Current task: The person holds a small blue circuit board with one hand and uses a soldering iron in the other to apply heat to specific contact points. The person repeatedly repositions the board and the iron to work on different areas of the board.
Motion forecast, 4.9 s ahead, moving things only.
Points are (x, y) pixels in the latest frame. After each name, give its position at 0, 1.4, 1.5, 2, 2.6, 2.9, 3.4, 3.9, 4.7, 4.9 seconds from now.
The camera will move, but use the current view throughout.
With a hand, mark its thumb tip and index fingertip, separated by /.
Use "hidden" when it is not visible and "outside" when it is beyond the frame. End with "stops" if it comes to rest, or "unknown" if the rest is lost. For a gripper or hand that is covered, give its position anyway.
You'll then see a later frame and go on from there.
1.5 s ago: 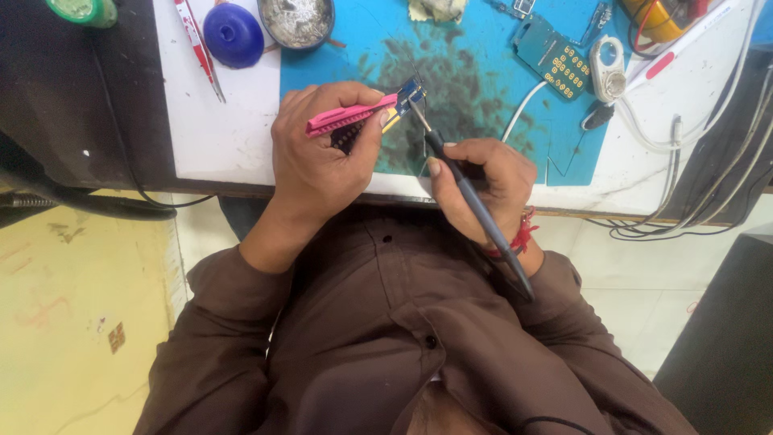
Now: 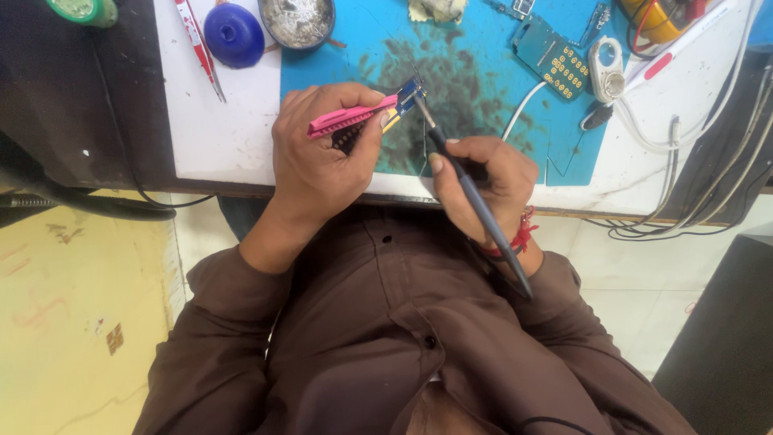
small blue circuit board: (377, 120) (377, 120) (376, 119) (373, 120) (369, 117) (375, 122) (408, 121) stops
gray and black soldering iron: (465, 184) (467, 181) (462, 185) (464, 188) (476, 177) (479, 168) (497, 161) (469, 176) (457, 172) (457, 173)
pink utility knife: (350, 116) (351, 115) (351, 115) (340, 105) (358, 36) (367, 0) stops
left hand: (383, 114)/(374, 105) (381, 114)/(373, 103) (381, 115)/(373, 103) (379, 105)/(367, 90) (354, 134)/(348, 54) (348, 174)/(372, 96) (441, 183)/(406, 116) (381, 124)/(366, 94) (387, 122)/(367, 87) (387, 122)/(369, 89)
right hand: (439, 156)/(455, 145) (445, 151)/(460, 143) (437, 159)/(452, 149) (432, 162)/(449, 153) (452, 156)/(466, 141) (461, 155)/(475, 139) (482, 154)/(499, 130) (442, 159)/(455, 150) (430, 153)/(440, 144) (430, 152)/(442, 144)

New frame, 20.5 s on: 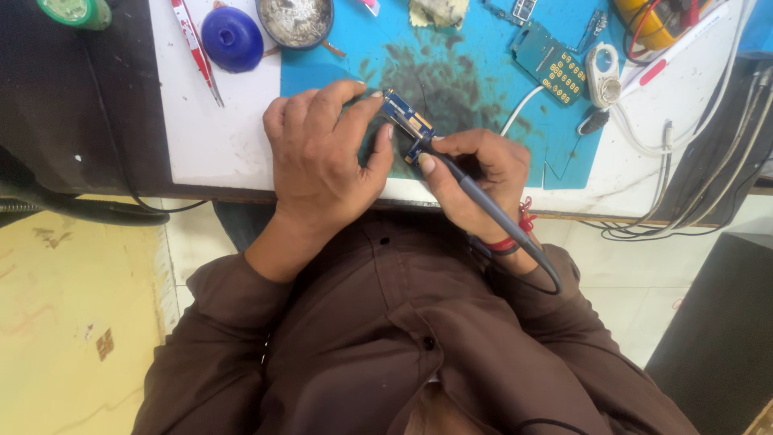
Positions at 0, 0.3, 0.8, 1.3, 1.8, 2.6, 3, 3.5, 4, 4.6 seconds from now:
small blue circuit board: (417, 130) (416, 131) (421, 134) (418, 134) (411, 134) (388, 116) stops
gray and black soldering iron: (457, 173) (467, 176) (498, 169) (534, 191) (518, 185) (472, 181) (470, 179) (471, 179) stops
left hand: (386, 129)/(376, 98) (386, 127)/(376, 96) (395, 134)/(381, 98) (450, 186)/(443, 135) (402, 170)/(395, 132) (395, 129)/(397, 102) stops
right hand: (429, 155)/(440, 143) (439, 156)/(450, 144) (466, 135)/(481, 128) (490, 143)/(503, 147) (481, 153)/(495, 143) (445, 155)/(462, 144) (442, 153)/(460, 144) (445, 153)/(461, 143) stops

